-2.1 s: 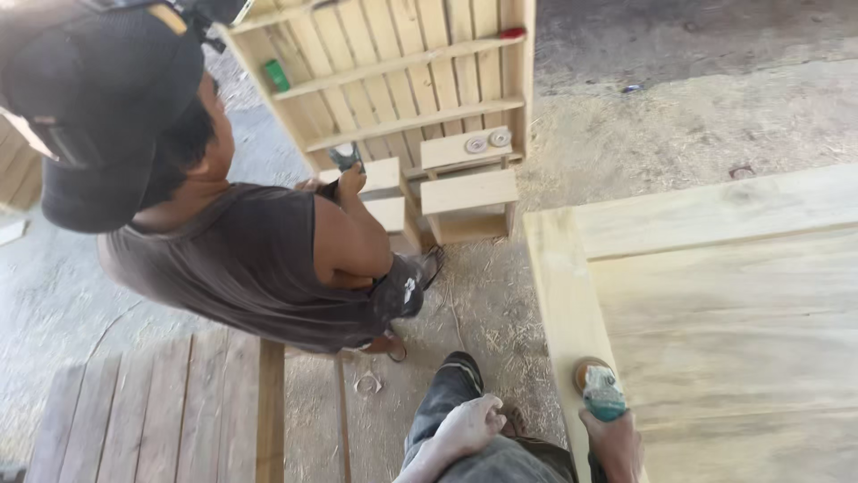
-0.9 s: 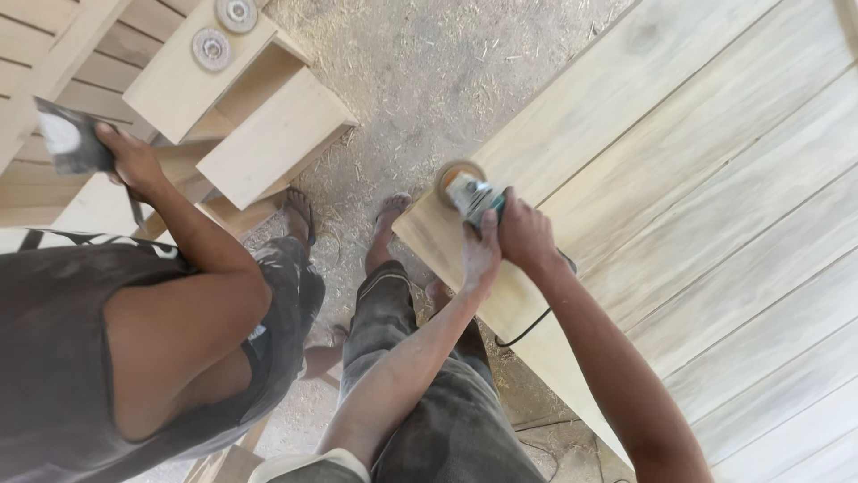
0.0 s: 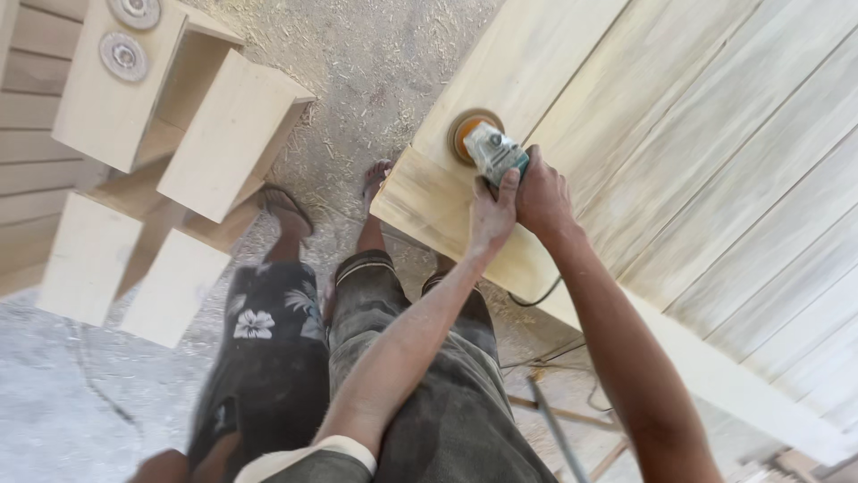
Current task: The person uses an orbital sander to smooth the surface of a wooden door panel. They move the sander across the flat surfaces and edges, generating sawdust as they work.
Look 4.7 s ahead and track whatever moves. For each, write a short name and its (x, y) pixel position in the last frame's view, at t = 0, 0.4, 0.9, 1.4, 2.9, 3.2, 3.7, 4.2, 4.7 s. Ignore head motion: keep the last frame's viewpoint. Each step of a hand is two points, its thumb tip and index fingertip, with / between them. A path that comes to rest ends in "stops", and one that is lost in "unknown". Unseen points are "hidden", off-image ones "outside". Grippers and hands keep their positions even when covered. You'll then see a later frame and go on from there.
teal and silver corded disc sander: (503, 162) (480, 232) (592, 300) (637, 329) (557, 321) (510, 281) (421, 258) (387, 244) (455, 279)
left hand: (514, 172)/(495, 174) (486, 244)/(462, 228) (607, 319)/(582, 302) (654, 346)/(611, 336) (571, 343)/(535, 312) (523, 299)/(496, 275) (425, 275)/(408, 253) (392, 261)/(378, 238) (460, 300)/(437, 279)
right hand: (504, 178)/(528, 165) (488, 249)/(503, 242) (597, 316)/(602, 315) (624, 329)/(625, 334) (552, 331)/(559, 336) (499, 290)/(514, 297) (427, 275)/(440, 275) (396, 265)/(410, 262) (458, 297)/(471, 296)

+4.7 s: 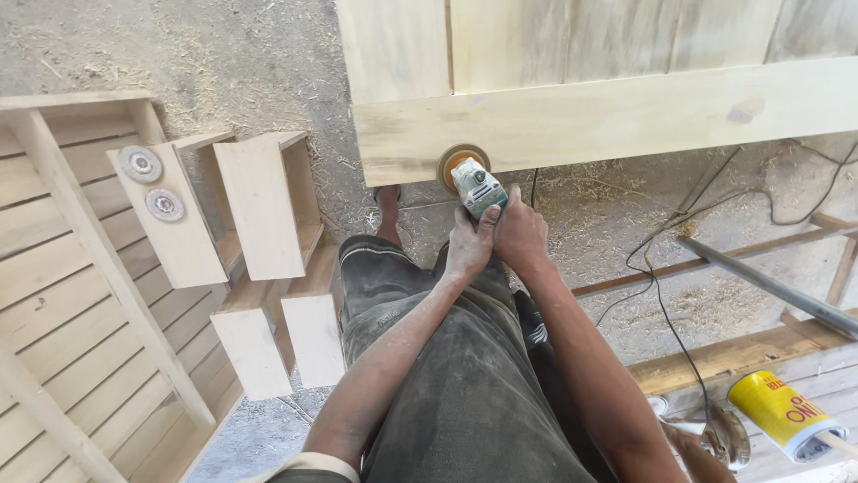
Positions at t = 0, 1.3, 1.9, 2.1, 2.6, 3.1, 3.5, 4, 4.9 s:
teal and silver corded disc sander: (483, 195) (480, 178) (548, 160) (434, 155) (552, 133) (713, 107) (783, 87) (503, 147) (704, 138)
left hand: (496, 210)/(472, 206) (489, 191)/(471, 189) (556, 171)/(530, 184) (440, 168)/(423, 176) (566, 135)/(532, 140) (734, 111)/(677, 122) (806, 94)/(733, 103) (503, 156)/(490, 154) (734, 141)/(675, 144)
right hand: (496, 209)/(510, 199) (482, 193)/(505, 185) (535, 169)/(556, 176) (431, 186)/(460, 171) (560, 144)/(577, 155) (720, 118)/(727, 135) (773, 106)/(780, 119) (523, 163)/(537, 161) (708, 154)/(721, 162)

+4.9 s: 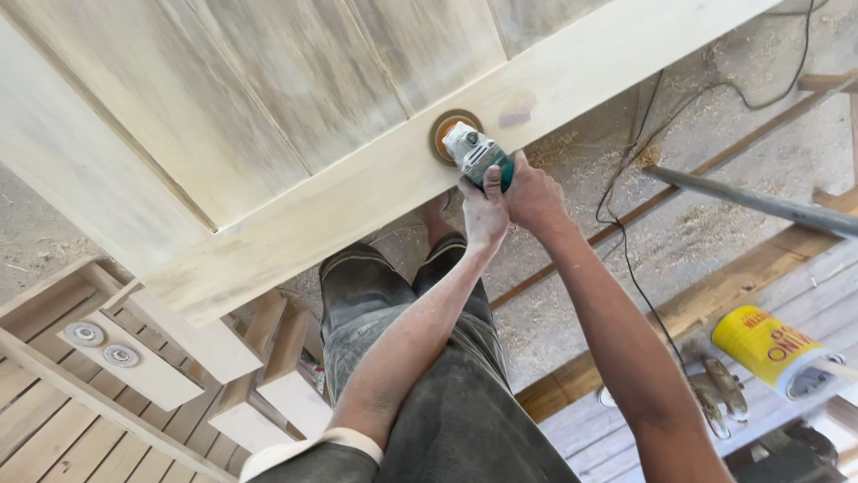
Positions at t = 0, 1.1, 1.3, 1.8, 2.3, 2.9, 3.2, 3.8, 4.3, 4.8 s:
teal and silver corded disc sander: (483, 161) (445, 214) (481, 193) (360, 255) (361, 257) (478, 157) (298, 253) (378, 196) (596, 59) outside
left hand: (493, 166)/(471, 168) (449, 226)/(437, 222) (491, 207)/(473, 202) (363, 267)/(355, 256) (363, 269)/(357, 253) (476, 171)/(459, 175) (309, 269)/(315, 248) (385, 207)/(376, 202) (497, 160)/(476, 149) (387, 170)/(345, 169)
right hand: (493, 176)/(516, 173) (445, 228)/(472, 223) (492, 209)/(513, 205) (357, 278)/(392, 265) (366, 271)/(391, 261) (462, 182)/(488, 180) (307, 271)/(333, 258) (380, 213)/(411, 200) (582, 110)/(607, 86) (744, 19)/(753, 17)

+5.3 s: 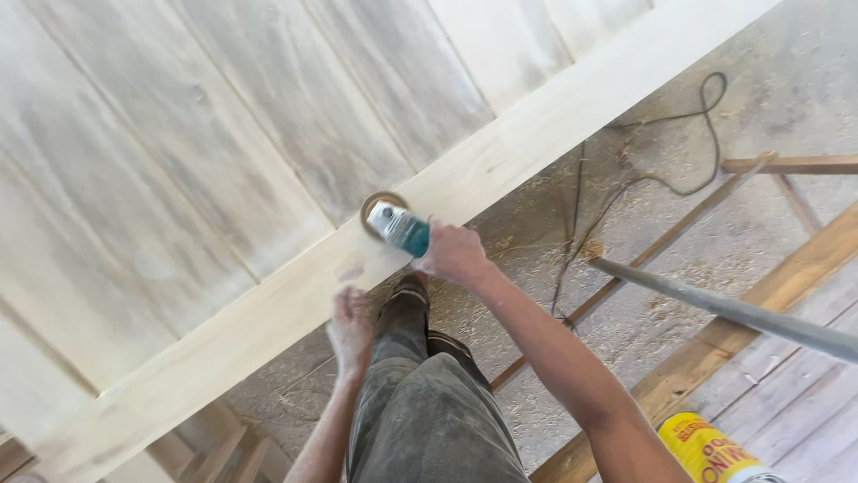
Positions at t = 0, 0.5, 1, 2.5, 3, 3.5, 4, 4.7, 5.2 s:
teal and silver corded disc sander: (406, 232) (487, 163) (562, 119) (457, 186) (569, 114) (510, 161) (452, 239) (545, 150) (476, 187)
left hand: (363, 293)/(360, 284) (502, 163)/(486, 173) (587, 108)/(557, 129) (462, 178)/(456, 203) (584, 99)/(554, 137) (523, 158)/(512, 187) (454, 237)/(452, 247) (561, 139)/(545, 169) (483, 185)/(479, 201)
right hand: (417, 266)/(437, 232) (505, 175)/(515, 166) (578, 126)/(588, 122) (465, 198)/(481, 188) (571, 135)/(587, 128) (518, 185)/(526, 177) (466, 250)/(478, 233) (557, 166)/(571, 158) (485, 204)/(501, 198)

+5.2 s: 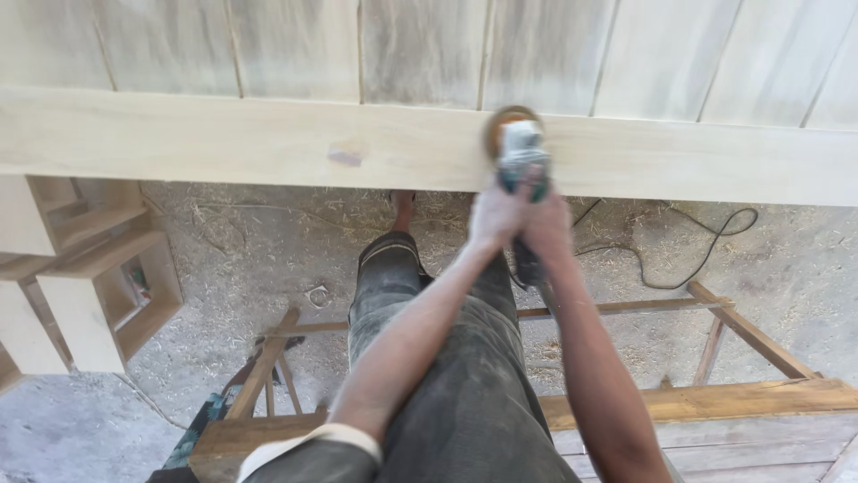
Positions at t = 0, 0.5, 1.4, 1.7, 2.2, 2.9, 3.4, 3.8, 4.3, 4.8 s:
teal and silver corded disc sander: (521, 166) (436, 221) (499, 224) (569, 224) (491, 196) (516, 201) (605, 200) (408, 178) (563, 200) (742, 207)
left hand: (533, 173)/(512, 180) (443, 225)/(434, 225) (511, 232)/(487, 234) (584, 235)/(547, 235) (501, 205)/(481, 204) (531, 210)/(505, 216) (616, 210)/(569, 205) (417, 183)/(409, 184) (577, 207)/(542, 211) (779, 214)/(714, 212)
right hand: (516, 188)/(533, 192) (440, 239)/(463, 234) (494, 240)/(515, 242) (559, 245)/(570, 245) (485, 218)/(504, 220) (515, 221)/(536, 225) (574, 214)/(577, 214) (420, 203)/(445, 200) (563, 223)/(582, 224) (748, 228)/(759, 228)

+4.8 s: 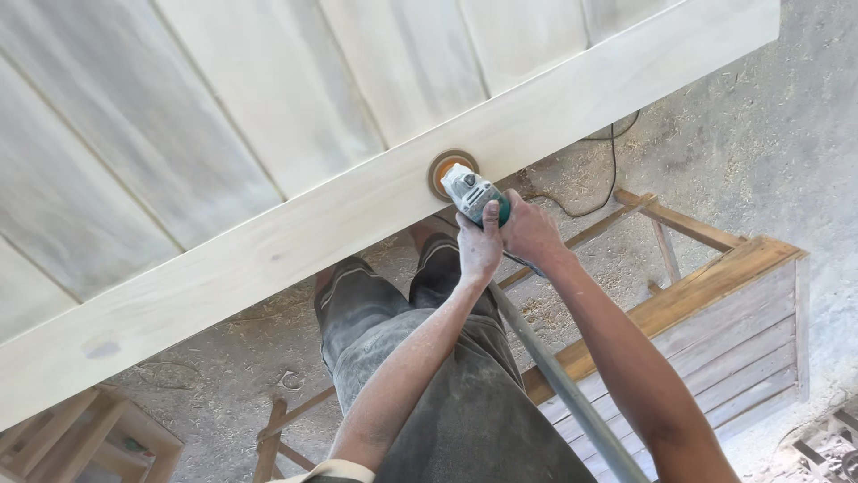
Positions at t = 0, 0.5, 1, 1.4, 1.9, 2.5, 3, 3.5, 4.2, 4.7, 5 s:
teal and silver corded disc sander: (479, 200) (586, 135) (269, 285) (390, 212) (534, 137) (664, 74) (746, 33) (461, 145) (356, 236) (566, 121) (642, 78)
left hand: (495, 202)/(472, 208) (604, 134)/(557, 148) (266, 290)/(291, 276) (397, 215)/(396, 216) (552, 134)/(518, 143) (700, 65)/(640, 95) (792, 19)/(709, 52) (475, 147)/(455, 160) (359, 239)/(365, 232) (585, 125)/(540, 134) (675, 70)/(611, 96)
right hand: (490, 219)/(507, 209) (566, 161)/(568, 158) (292, 296)/(310, 279) (405, 235)/(423, 214) (555, 157)/(566, 140) (673, 104)/(682, 91) (729, 59)/(722, 63) (472, 171)/(488, 163) (380, 252)/(393, 235) (581, 146)/(598, 137) (652, 107)/(664, 99)

